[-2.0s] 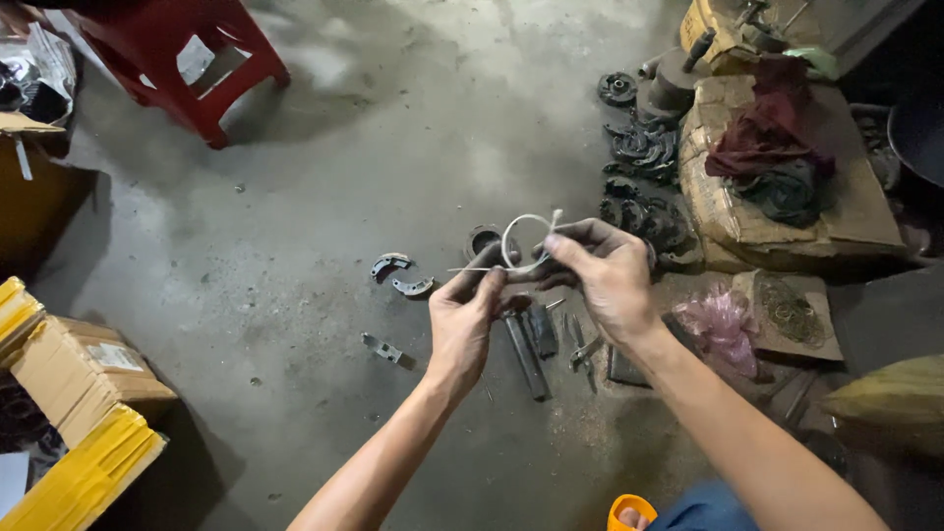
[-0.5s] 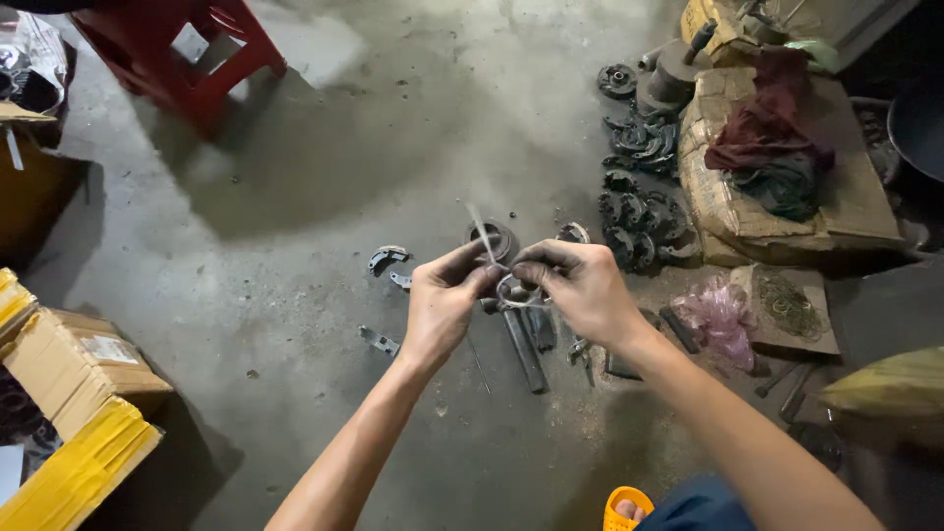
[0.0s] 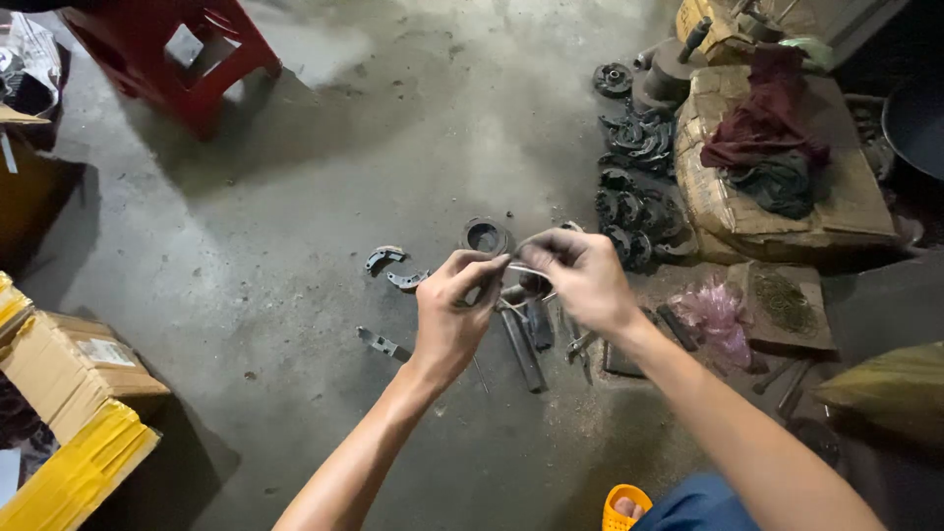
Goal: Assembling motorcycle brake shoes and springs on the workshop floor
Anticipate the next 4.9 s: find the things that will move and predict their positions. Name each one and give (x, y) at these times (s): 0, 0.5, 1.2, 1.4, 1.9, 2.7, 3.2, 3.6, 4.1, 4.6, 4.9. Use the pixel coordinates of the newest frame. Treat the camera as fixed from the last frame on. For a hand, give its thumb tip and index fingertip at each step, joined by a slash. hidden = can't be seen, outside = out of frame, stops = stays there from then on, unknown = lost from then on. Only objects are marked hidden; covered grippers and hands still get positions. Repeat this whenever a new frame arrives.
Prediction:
white plastic zip tie: (519, 280) (514, 280) (515, 282) (511, 284) (515, 283) (509, 277) (505, 270) (499, 269) stops
left hand: (500, 272)/(510, 258) (486, 275)/(500, 258) (492, 277)/(501, 261) (500, 281)/(509, 271) (497, 288)/(503, 276) (495, 272)/(499, 257) (491, 276)/(500, 263) (483, 272)/(490, 251) (491, 261)/(498, 245) (471, 253)/(482, 242) (484, 257)/(495, 249)
right hand: (519, 250)/(512, 259) (526, 279)/(518, 255) (527, 275)/(519, 261) (519, 287)/(515, 267) (527, 274)/(517, 242) (523, 269)/(519, 259) (536, 236)/(530, 228) (536, 245)/(528, 241) (506, 269)/(511, 242) (502, 286)/(500, 278) (496, 300)/(494, 273)

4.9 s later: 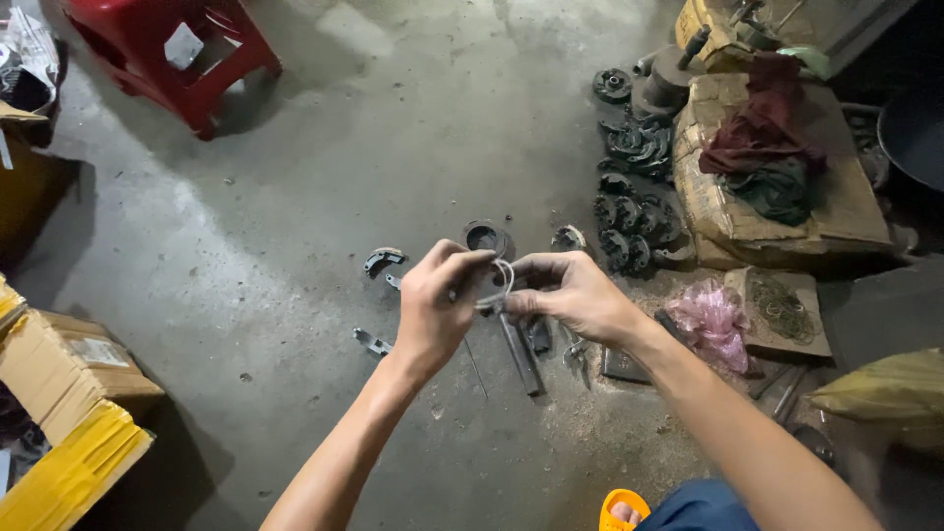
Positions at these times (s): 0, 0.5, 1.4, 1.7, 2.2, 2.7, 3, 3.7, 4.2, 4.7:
white plastic zip tie: (499, 280) (511, 272) (500, 278) (507, 286) (503, 279) (513, 281) (501, 278) (507, 263) (511, 266) (543, 262)
left hand: (485, 262)/(496, 255) (490, 270)/(500, 261) (480, 276)/(489, 263) (490, 283)/(503, 262) (489, 267)/(497, 255) (497, 273)/(505, 260) (482, 256)/(489, 248) (492, 263)/(489, 244) (490, 273)/(492, 250) (521, 259)/(527, 243)
right hand: (496, 305)/(494, 279) (525, 249)/(516, 234) (538, 255)/(515, 260) (524, 279)/(519, 269) (502, 279)/(507, 241) (515, 292)/(534, 307) (505, 298)/(505, 285) (524, 267)/(522, 254) (531, 268)/(528, 258) (575, 261)/(572, 238)

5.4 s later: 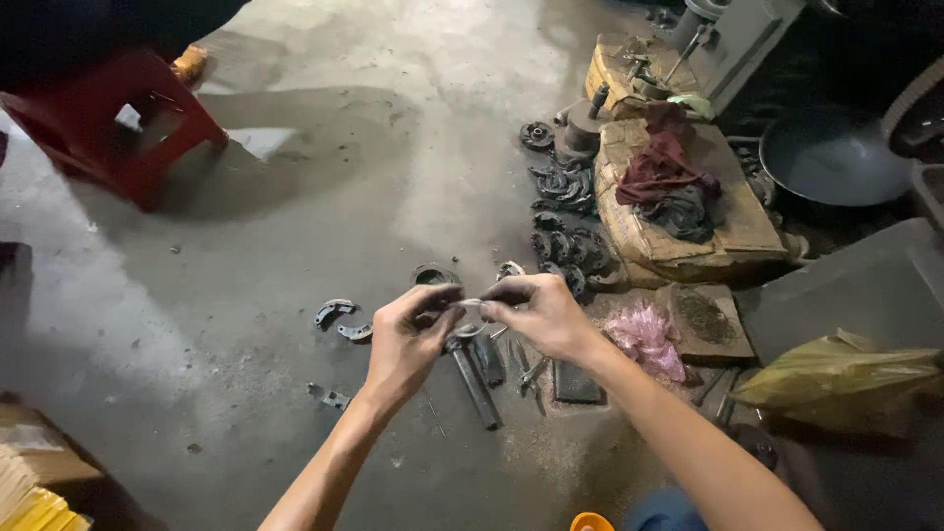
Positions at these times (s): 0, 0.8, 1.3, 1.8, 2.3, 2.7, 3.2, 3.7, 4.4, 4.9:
white plastic zip tie: (468, 310) outside outside outside hidden hidden hidden hidden hidden hidden
thick round metal ring: (434, 277) (434, 277) (434, 277) (434, 277) (434, 277) (434, 277) (434, 277) (434, 277) (399, 309) (353, 413)
curved grey brake shoe: (354, 332) (354, 332) (354, 332) (354, 332) (354, 332) (354, 332) (333, 317) (362, 316) (340, 322) (340, 322)
curved grey brake shoe: (329, 397) (329, 397) (329, 397) (329, 397) (329, 397) (329, 397) (307, 359) (312, 301) (300, 339) (322, 367)
right hand: (488, 311)/(483, 303) outside outside outside (668, 278)/(664, 257) (465, 388)/(460, 377) (362, 347)/(338, 318) (358, 327)/(361, 312) (391, 343)/(385, 291) (422, 351)/(401, 323)

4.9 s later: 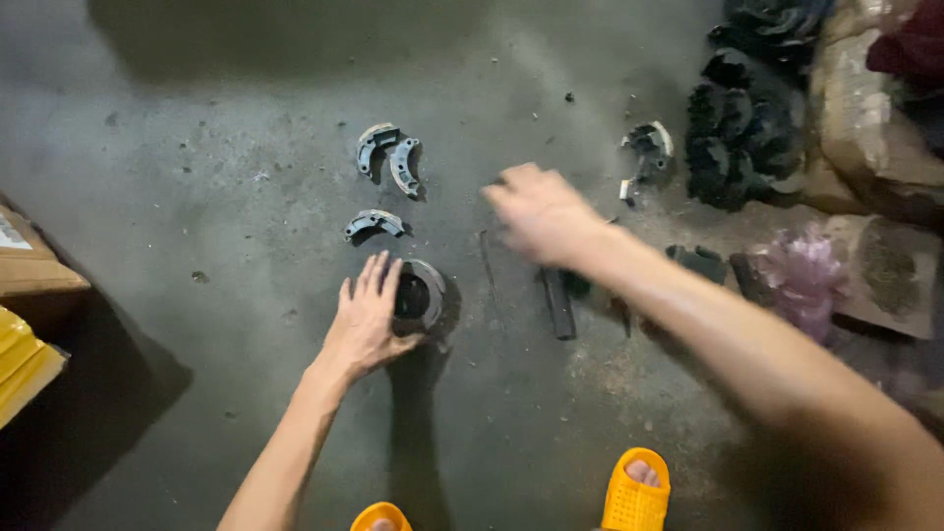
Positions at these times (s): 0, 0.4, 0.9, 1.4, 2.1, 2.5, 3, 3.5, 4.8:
thick round metal ring: (411, 295) (418, 301) (432, 309) (436, 310) (458, 315) (454, 316) (441, 313) (454, 334) (456, 291)
dark metal block tool with pin tip: hidden (573, 262) (478, 310) (455, 312) (447, 299) (446, 283) (477, 304) (529, 296) (511, 305)
left hand: (415, 337)/(397, 261) (427, 340)/(394, 273) (447, 350)/(404, 284) (455, 349)/(407, 288) (438, 298)/(431, 294) (437, 297)/(431, 293) (449, 315)/(422, 288) (442, 375)/(426, 301) (463, 326)/(479, 309)
right hand: (513, 242)/(493, 198) (558, 268)/(601, 231) (473, 314)/(464, 287) (455, 316)/(444, 295) (456, 306)/(450, 296) (450, 299)/(451, 293) (470, 313)/(470, 307) (517, 309)/(515, 301) (505, 313)/(496, 309)

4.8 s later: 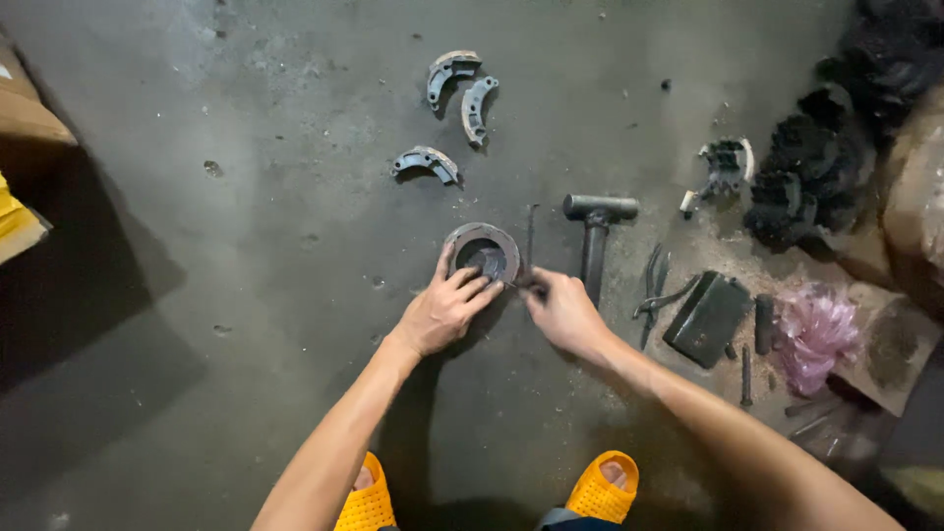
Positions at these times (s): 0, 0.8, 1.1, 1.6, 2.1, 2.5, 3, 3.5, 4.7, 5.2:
dark metal block tool with pin tip: (537, 291) (534, 304) (543, 313) (539, 312) (559, 307) (552, 308) (525, 319) (522, 310) (536, 299) (538, 301)
left hand: (478, 295)/(498, 283) (480, 304)/(491, 277) (488, 289)/(479, 283) (487, 261)/(479, 256) (471, 234)/(457, 197) (445, 305)/(477, 227) (481, 300)/(479, 262) (491, 288)/(482, 277) (488, 282)/(497, 275) (481, 288)/(494, 272)
right hand: (527, 296)/(517, 288) (547, 303)/(522, 280) (547, 325)/(539, 303) (541, 315)/(540, 302) (548, 311)/(546, 297) (542, 314)/(544, 291) (520, 315)/(511, 297) (520, 308)/(508, 287) (540, 295)/(518, 283) (518, 287)/(519, 279)

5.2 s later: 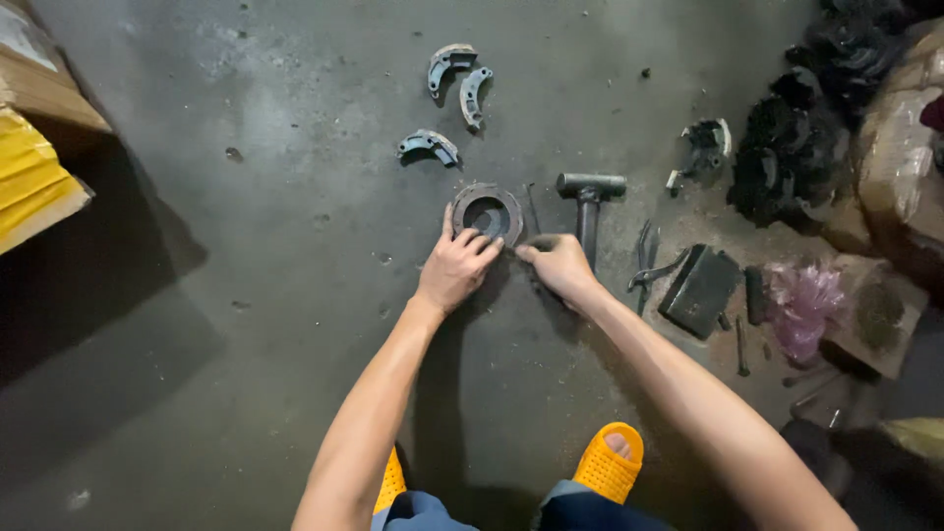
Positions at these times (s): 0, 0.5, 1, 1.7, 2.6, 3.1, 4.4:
dark metal block tool with pin tip: (541, 270) (530, 271) (527, 272) (551, 298) (542, 366) (550, 370) (523, 292)
left hand: (487, 259)/(499, 242) (489, 263)/(492, 239) (487, 261)/(496, 250) (487, 262)/(492, 247) (500, 190)/(500, 177) (510, 240)/(455, 182) (481, 270)/(483, 257)
right hand: (522, 257)/(523, 251) (530, 272)/(525, 264) (534, 266)/(514, 256) (527, 270)/(544, 268) (517, 353)/(524, 366) (537, 362)/(519, 350) (517, 288)/(508, 271)

